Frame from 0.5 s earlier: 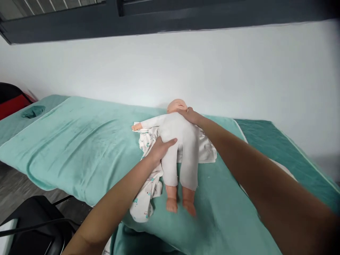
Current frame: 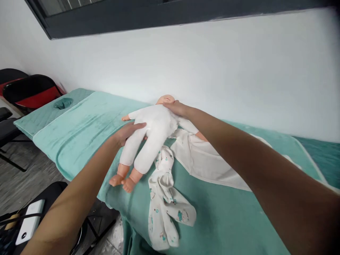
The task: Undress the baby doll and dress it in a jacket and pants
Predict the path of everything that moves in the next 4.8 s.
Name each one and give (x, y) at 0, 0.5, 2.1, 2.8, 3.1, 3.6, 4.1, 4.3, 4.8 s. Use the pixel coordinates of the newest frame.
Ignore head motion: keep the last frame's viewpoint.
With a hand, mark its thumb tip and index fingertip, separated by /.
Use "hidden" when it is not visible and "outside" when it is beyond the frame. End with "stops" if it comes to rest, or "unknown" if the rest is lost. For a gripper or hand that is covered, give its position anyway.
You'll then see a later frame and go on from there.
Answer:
baby doll: (151, 126) (138, 124) (135, 121) stops
white baby pants with teal print: (165, 198) (165, 198) outside (57, 242) (43, 237) (25, 251) hidden hidden hidden
white baby shirt: (207, 161) (207, 161) outside (45, 236) (24, 232) (20, 244) hidden hidden hidden
cream floral baby jacket: outside outside outside outside outside outside outside (322, 214) (242, 178)
cream floral baby pants: hidden hidden hidden hidden hidden hidden outside outside (302, 176)
left hand: (147, 123)/(146, 127) (130, 124)/(127, 122) outside/(284, 238) unknown
right hand: (162, 104)/(165, 104) (157, 104)/(161, 107) outside/(207, 218) (189, 248)/(176, 217) (243, 253)/(223, 225) outside/(300, 243) outside outside (263, 176)/(277, 154)

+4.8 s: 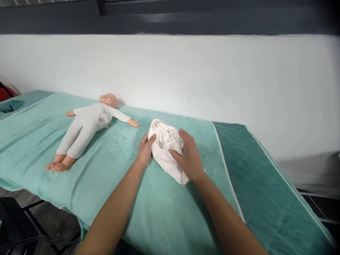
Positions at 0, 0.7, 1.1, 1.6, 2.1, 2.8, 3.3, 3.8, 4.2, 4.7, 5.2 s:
cream floral baby jacket: (166, 154) (161, 163) (162, 161) (165, 167) (166, 162) (151, 240) (155, 209) (158, 205) (156, 167) (159, 167) (161, 163)
cream floral baby pants: (173, 140) (181, 144) (201, 140) (189, 146) (229, 176) (254, 191) stops
left hand: (156, 135)/(156, 133) (149, 135)/(156, 133) (154, 138)/(155, 136) (167, 150)/(163, 142) (152, 132)/(155, 136) (123, 133)/(147, 121) (94, 141)/(110, 133) (98, 156)/(99, 156) (124, 134)/(121, 132) (153, 146)/(154, 139) (159, 139)/(155, 128)
right hand: (172, 149)/(178, 132) (180, 149)/(181, 144) (200, 146)/(200, 134) (183, 151)/(190, 141) (223, 178)/(229, 164) (177, 203)/(181, 176) (207, 166)/(204, 163) (242, 179)/(224, 172) (194, 149)/(192, 143) (209, 153)/(211, 148) (190, 148)/(197, 155)

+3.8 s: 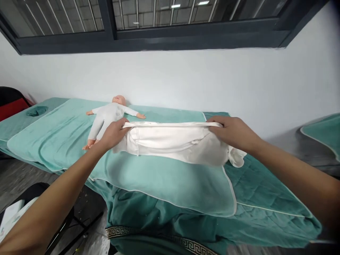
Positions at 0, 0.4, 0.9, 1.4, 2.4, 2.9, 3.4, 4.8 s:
cream floral baby jacket: (170, 142) (164, 141) (165, 147) (165, 145) (165, 137) (166, 138) (166, 136) (165, 134)
left hand: (132, 126)/(131, 128) (140, 120)/(137, 119) (160, 130)/(160, 126) (164, 125)/(160, 118) (165, 121)/(162, 115) (164, 124)/(159, 119) (162, 132)/(155, 127) (127, 129)/(125, 124)
right hand: (212, 128)/(205, 128) (189, 126)/(187, 123) (201, 131)/(203, 129) (187, 129)/(192, 134) (169, 127)/(173, 122) (170, 124)/(176, 120) (167, 134)/(172, 127) (167, 144)/(165, 140)

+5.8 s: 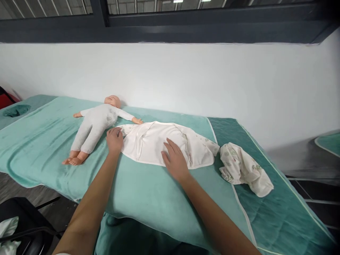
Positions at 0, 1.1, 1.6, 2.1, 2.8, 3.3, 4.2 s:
baby doll: (99, 119) (99, 119) (99, 119) (99, 119) (100, 122) (107, 122) (167, 137)
cream floral baby jacket: (164, 144) (166, 144) (165, 144) (164, 144) (143, 139) stops
left hand: (120, 132)/(122, 129) (117, 133)/(119, 130) (117, 134)/(119, 130) (116, 134)/(119, 130) (92, 128)/(86, 122) (97, 118)/(102, 121) (154, 133)/(155, 138)
right hand: (163, 151)/(163, 142) (139, 149)/(142, 138) (131, 159)/(135, 145) (172, 138)/(176, 130) (121, 112)/(129, 107) (112, 102)/(121, 98) (170, 113)/(175, 103)

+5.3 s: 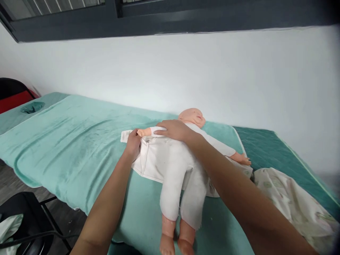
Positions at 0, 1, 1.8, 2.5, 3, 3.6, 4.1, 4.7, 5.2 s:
baby doll: (184, 157) (183, 153) (182, 151) (178, 156) (178, 156) (178, 156) (171, 153) (169, 152) (167, 148)
cream floral baby jacket: (155, 157) (154, 155) (158, 151) (178, 163) (177, 161) (177, 161) (199, 154) (202, 167) hidden
left hand: (144, 133)/(144, 133) (144, 137)/(141, 136) (161, 127)/(158, 132) (158, 149)/(154, 148) (172, 174)/(173, 174) (187, 130)/(185, 128) (222, 151)/(221, 144) (213, 140)/(219, 137) (212, 141)/(216, 140)
right hand: (156, 132)/(158, 132) (208, 141)/(211, 135) unknown

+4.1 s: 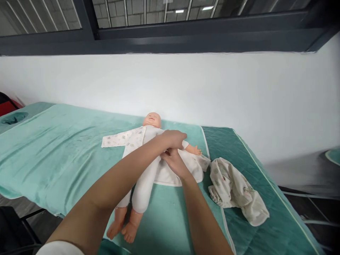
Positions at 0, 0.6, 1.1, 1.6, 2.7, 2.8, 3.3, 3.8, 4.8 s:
cream floral baby jacket: (154, 150) (164, 161) hidden hidden (151, 148) (152, 147) (149, 152) (141, 151) (141, 151)
left hand: (183, 147)/(184, 142) (177, 139)/(182, 136) (176, 140)/(180, 139) (177, 143)/(176, 144) (156, 131)/(161, 127) (153, 128)/(158, 125) (150, 134)/(155, 130) (121, 162)/(126, 157) (119, 168)/(123, 165)
right hand: (160, 150)/(161, 139) (180, 148)/(183, 148) unknown

